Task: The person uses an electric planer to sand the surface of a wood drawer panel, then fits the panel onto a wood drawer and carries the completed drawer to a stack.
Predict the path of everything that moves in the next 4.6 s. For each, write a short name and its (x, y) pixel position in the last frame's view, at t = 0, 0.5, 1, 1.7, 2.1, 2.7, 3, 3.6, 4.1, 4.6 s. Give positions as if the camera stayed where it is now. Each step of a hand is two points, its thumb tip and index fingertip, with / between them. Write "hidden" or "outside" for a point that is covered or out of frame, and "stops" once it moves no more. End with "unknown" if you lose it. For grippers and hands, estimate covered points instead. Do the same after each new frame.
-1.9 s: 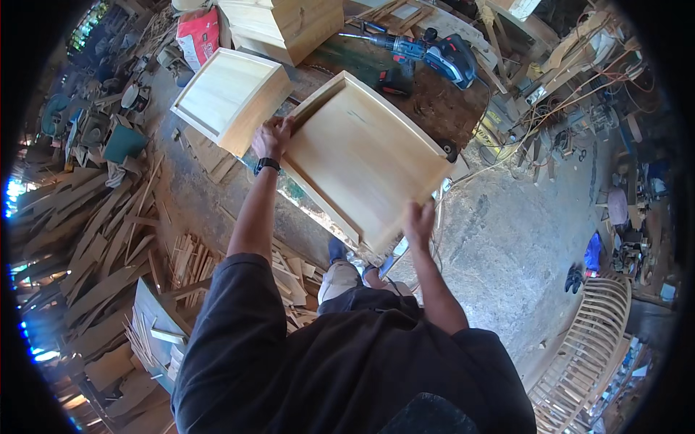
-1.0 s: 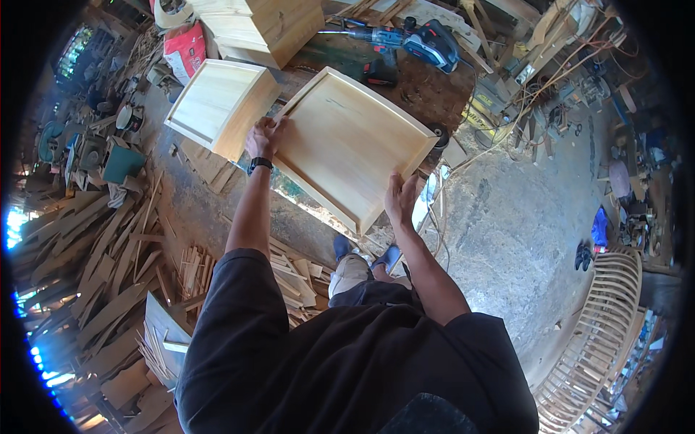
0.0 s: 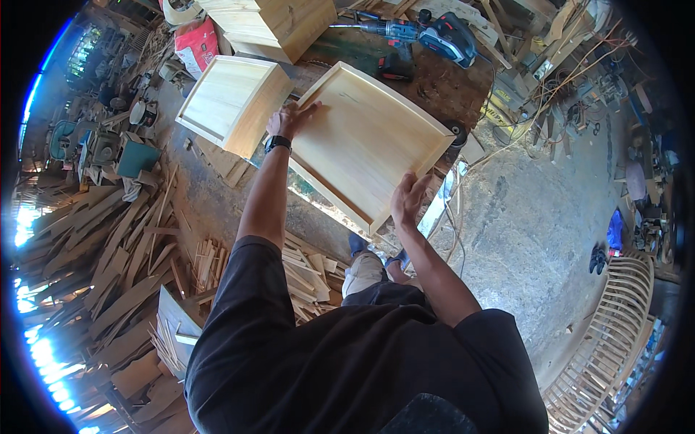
flat wooden sliding panel: (366, 143) (369, 144) (369, 148) (489, 229) (412, 155) (367, 153) (373, 150) (358, 165) stops
blue cordless drill: (400, 39) (400, 39) (400, 39) (400, 39) (400, 39) (400, 39) (400, 39) (400, 39) (381, 29) (386, 23)
left hand: (321, 105)/(302, 117) (322, 107)/(304, 121) (303, 100)/(298, 111) (293, 97)/(291, 96) (372, 228)/(381, 207) (304, 202)/(294, 203) (322, 206)/(323, 205) (302, 215)/(309, 228) stops
right hand: (410, 172)/(429, 165) (411, 178)/(433, 169) (417, 187)/(430, 177) (532, 287)/(538, 269) (444, 213)/(443, 194) (462, 218)/(460, 221) (488, 151)/(486, 154) (410, 41)/(409, 21) (387, 29)/(368, 14) (408, 8)/outside

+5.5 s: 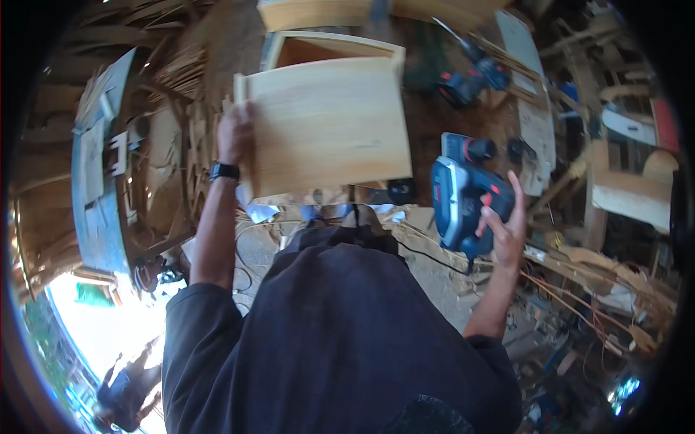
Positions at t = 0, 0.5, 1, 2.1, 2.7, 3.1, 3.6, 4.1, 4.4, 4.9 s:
blue electric planer: (469, 201) (454, 209) (441, 221) (426, 203) (421, 172) (408, 108) (414, 152) (421, 164) (404, 94) (421, 172)
left hand: (245, 102)/(252, 114) (257, 100)/(255, 111) (440, 171)/(448, 138) (265, 85)/(243, 106) (266, 87)/(247, 111) (265, 88)/(244, 110) stops
right hand: (493, 208)/(511, 180) (498, 209)/(503, 186) (463, 239)/(475, 214) (444, 213)/(455, 194) (443, 174)/(451, 157) (425, 87)/(433, 86) (431, 138)/(440, 126) (439, 159)/(449, 146) (419, 58)/(427, 57) (441, 164)/(449, 151)

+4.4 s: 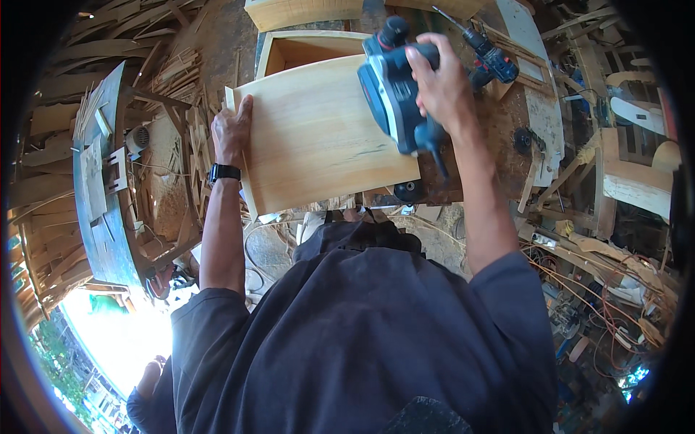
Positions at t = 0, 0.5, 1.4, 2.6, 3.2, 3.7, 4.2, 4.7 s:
flat wooden sliding panel: (324, 133) (319, 132) (322, 132) (331, 147) (327, 147) (332, 147) (326, 147) (294, 144)
blue electric planer: (397, 92) (421, 176) (408, 136) (412, 90) (420, 187) (412, 91) (489, 202) (503, 129)
left hand: (251, 96)/(234, 118) (248, 97)/(232, 118) (250, 97)/(237, 119) (265, 100)/(247, 118) (261, 103)/(246, 123) (261, 100)/(247, 118) (244, 142)/(241, 160) (197, 172)/(208, 167)
right hand: (409, 53)/(418, 50) (442, 167)/(451, 151) (425, 107)/(433, 98) (427, 52)/(439, 48) (439, 184)/(452, 169) (427, 54)/(440, 50) (517, 193)/(534, 175) (517, 119)/(529, 114)

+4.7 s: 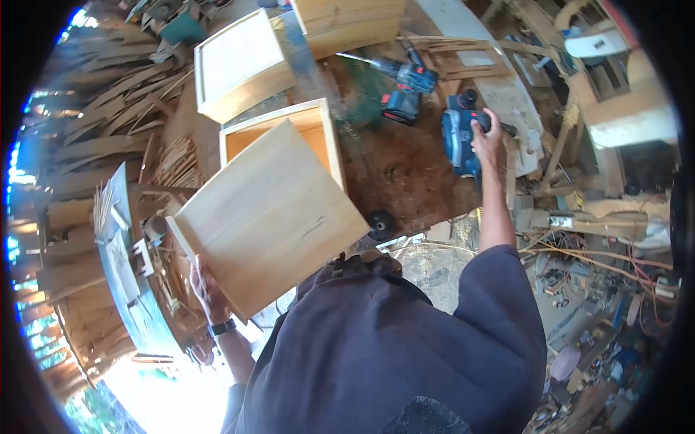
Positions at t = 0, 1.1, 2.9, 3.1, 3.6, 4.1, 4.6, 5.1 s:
flat wooden sliding panel: (269, 219) (220, 200) (384, 302) (374, 304) (373, 296) (371, 291) (365, 289) (354, 270)
left hand: (199, 259)/(208, 252) (215, 225)/(231, 214) (259, 253)/(260, 236) (279, 275)/(279, 260) (281, 283)/(289, 261) (281, 283)/(288, 266) (283, 279)/(288, 258) (271, 182)/(261, 160)
right hand: (473, 119)/(484, 109) (347, 206)/(358, 171) (389, 367)/(406, 346) (382, 368)/(402, 349) (384, 357)/(402, 337) (383, 351)/(400, 332) (379, 346)/(394, 328) (374, 323)/(385, 309)

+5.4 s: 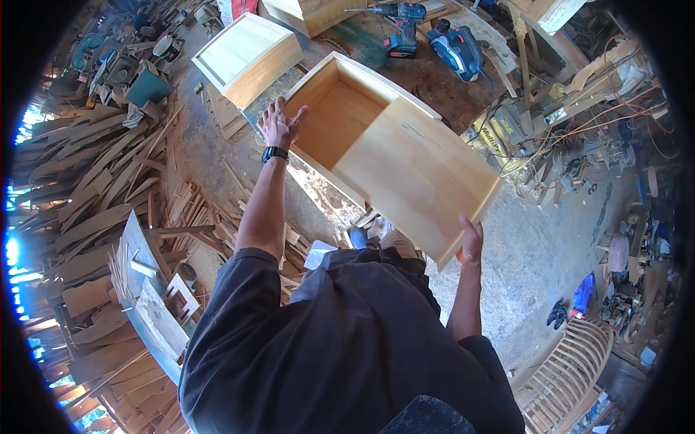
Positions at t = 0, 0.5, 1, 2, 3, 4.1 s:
flat wooden sliding panel: (417, 178) (365, 131) (359, 127) (368, 139) (353, 132) (357, 129)
left hand: (307, 109)/(281, 98) (312, 106)/(284, 98) (311, 107)/(285, 97) (327, 94)/(301, 93) (307, 89)/(297, 99) (314, 95)/(294, 88)
right hand: (461, 214)/(461, 204) (406, 154)/(429, 155) (400, 158)/(419, 151) (418, 168)/(429, 160) (398, 163)/(423, 146) (387, 161)/(389, 140)

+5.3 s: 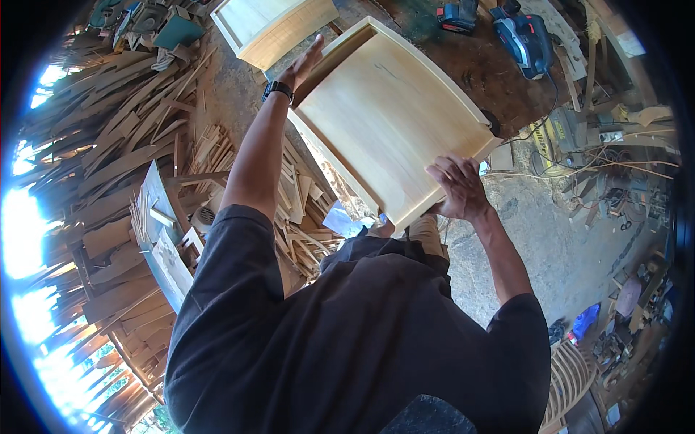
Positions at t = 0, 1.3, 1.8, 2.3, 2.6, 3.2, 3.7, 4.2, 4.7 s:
flat wooden sliding panel: (393, 128) (425, 156) (386, 110) (386, 112) (388, 110) (381, 118) (369, 110) (376, 114) (378, 118)
wooden drawer box: (380, 117) (380, 117) (380, 117) (378, 112) (381, 112) (370, 113) (356, 104) (374, 111) (377, 114)
left hand: (319, 35)/(314, 38) (331, 50)/(327, 49) (341, 68)/(322, 49) (346, 73)/(328, 55) (342, 58)/(331, 56) (310, 107)/(270, 91) (306, 102)/(275, 93) (282, 110)/(258, 102) (283, 109)/(257, 100)
right hand: (425, 204)/(426, 164) (475, 228)/(498, 209) (442, 155)/(467, 139) (444, 159)/(466, 144) (445, 156)/(467, 142) (430, 168)/(435, 149) (431, 207)/(441, 179) (441, 217)/(456, 195) (435, 212)/(454, 194)

